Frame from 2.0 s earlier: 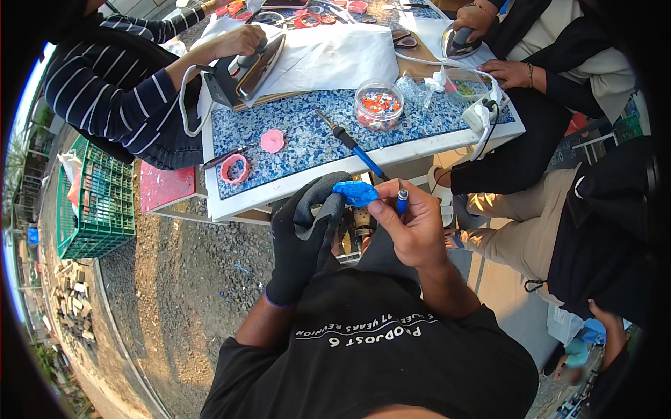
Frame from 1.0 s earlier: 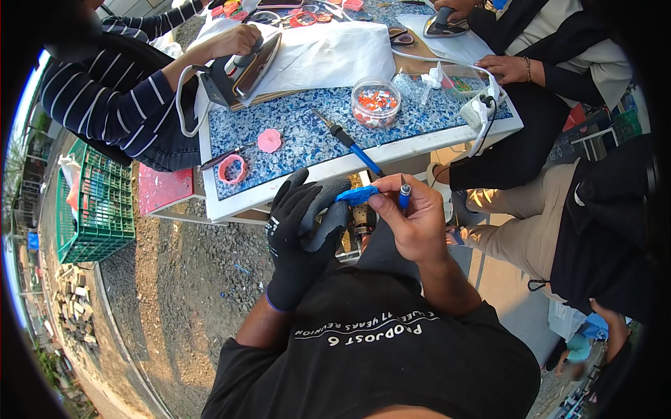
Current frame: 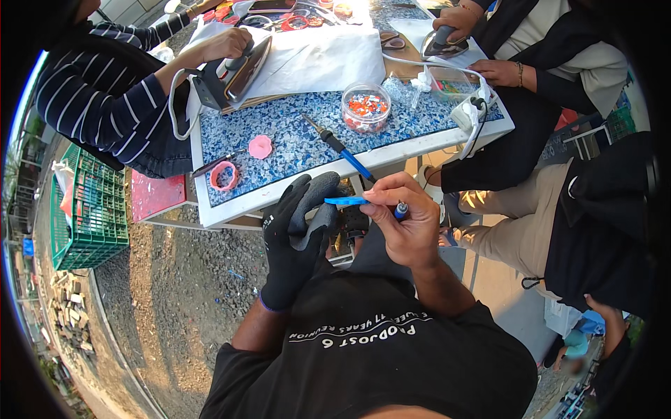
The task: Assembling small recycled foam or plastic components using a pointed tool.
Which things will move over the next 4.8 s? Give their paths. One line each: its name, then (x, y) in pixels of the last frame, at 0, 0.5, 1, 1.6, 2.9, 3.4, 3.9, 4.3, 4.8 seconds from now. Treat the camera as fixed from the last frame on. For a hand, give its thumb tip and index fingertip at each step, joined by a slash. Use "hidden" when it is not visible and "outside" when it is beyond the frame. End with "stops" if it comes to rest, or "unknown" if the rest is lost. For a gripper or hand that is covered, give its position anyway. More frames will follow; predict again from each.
blue plastic flower piece: (346, 200) (345, 203) (347, 201) (331, 193) (313, 190) (312, 188) (297, 190) (279, 175) (278, 175)
blue and silver craft knife: (401, 211) (401, 212) (401, 208) (398, 195) (409, 106) (415, 124) stops
blue-handled soldering iron: (337, 146) (337, 146) (337, 146) (337, 146) (337, 146) (330, 143) (342, 147) (341, 218) (346, 213)
left hand: (330, 214)/(329, 180) (322, 217)/(316, 180) (317, 215)/(312, 186) (315, 211)/(314, 195) (297, 207)/(304, 195) (293, 201)/(294, 182) (286, 205)/(284, 184) (264, 192)/(261, 174) (262, 191)/(259, 170)
right hand: (363, 208)/(366, 199) (362, 210)/(367, 201) (363, 209)/(368, 202) (373, 204)/(381, 179) (412, 114)/(409, 103) (357, 149)/(367, 139) (354, 155)/(354, 143) (357, 228)/(351, 205) (358, 224)/(354, 200)

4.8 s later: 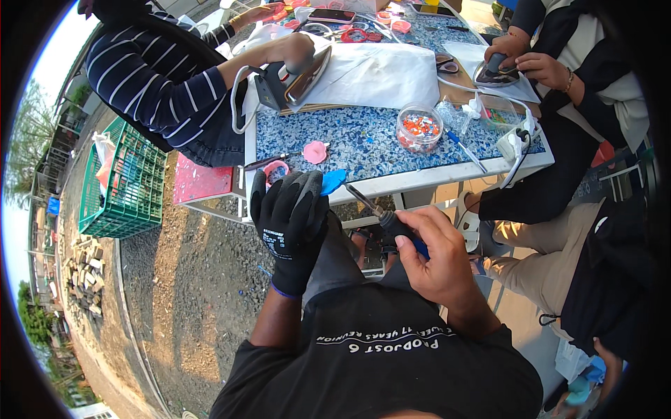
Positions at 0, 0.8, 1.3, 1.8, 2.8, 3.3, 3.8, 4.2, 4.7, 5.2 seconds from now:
blue plastic flower piece: (333, 181) (366, 220) (354, 226) (355, 215) (389, 239) (371, 246) (383, 249) (388, 248) (392, 257) (392, 266)
blue-handled soldering iron: (396, 226) (399, 199) (413, 216) (406, 216) (367, 226) (356, 228) (365, 224) (367, 222) (380, 225) (384, 235)
crumpled white tissue: (473, 108) (473, 108) (473, 108) (473, 108) (473, 108) (473, 108) (467, 120) (462, 130) (452, 148) (409, 195)
left hand: (315, 194)/(317, 174) (354, 226)/(360, 207) (337, 230)/(340, 215) (334, 224)/(339, 213) (373, 240)/(382, 235) (357, 247)/(366, 242) (362, 248)/(373, 241) (368, 248)/(371, 221) (374, 257)/(381, 234) (375, 259)/(388, 246)
right hand: (402, 238)/(402, 215) (375, 215)/(384, 199) (415, 213)/(404, 220) (405, 223)/(403, 217) (401, 236)/(402, 233) (466, 175)/(468, 169) (475, 106)/(474, 104) (474, 105)/(472, 103) (461, 153)/(458, 140) (417, 211)/(421, 194)

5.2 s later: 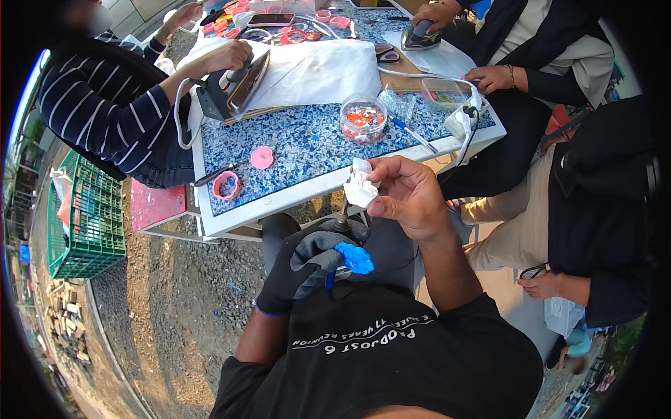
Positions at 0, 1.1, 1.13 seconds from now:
blue plastic flower piece: (355, 258) (342, 202) (342, 200)
blue-handled soldering iron: (341, 227) (334, 194) (333, 192)
crumpled white tissue: (360, 183) (375, 184) (375, 180)
left hand: (336, 254)/(348, 239) (331, 202)/(340, 204) (330, 204)/(339, 205)
right hand: (370, 198)/(372, 181) (364, 181)/(372, 178) (366, 181)/(373, 178)

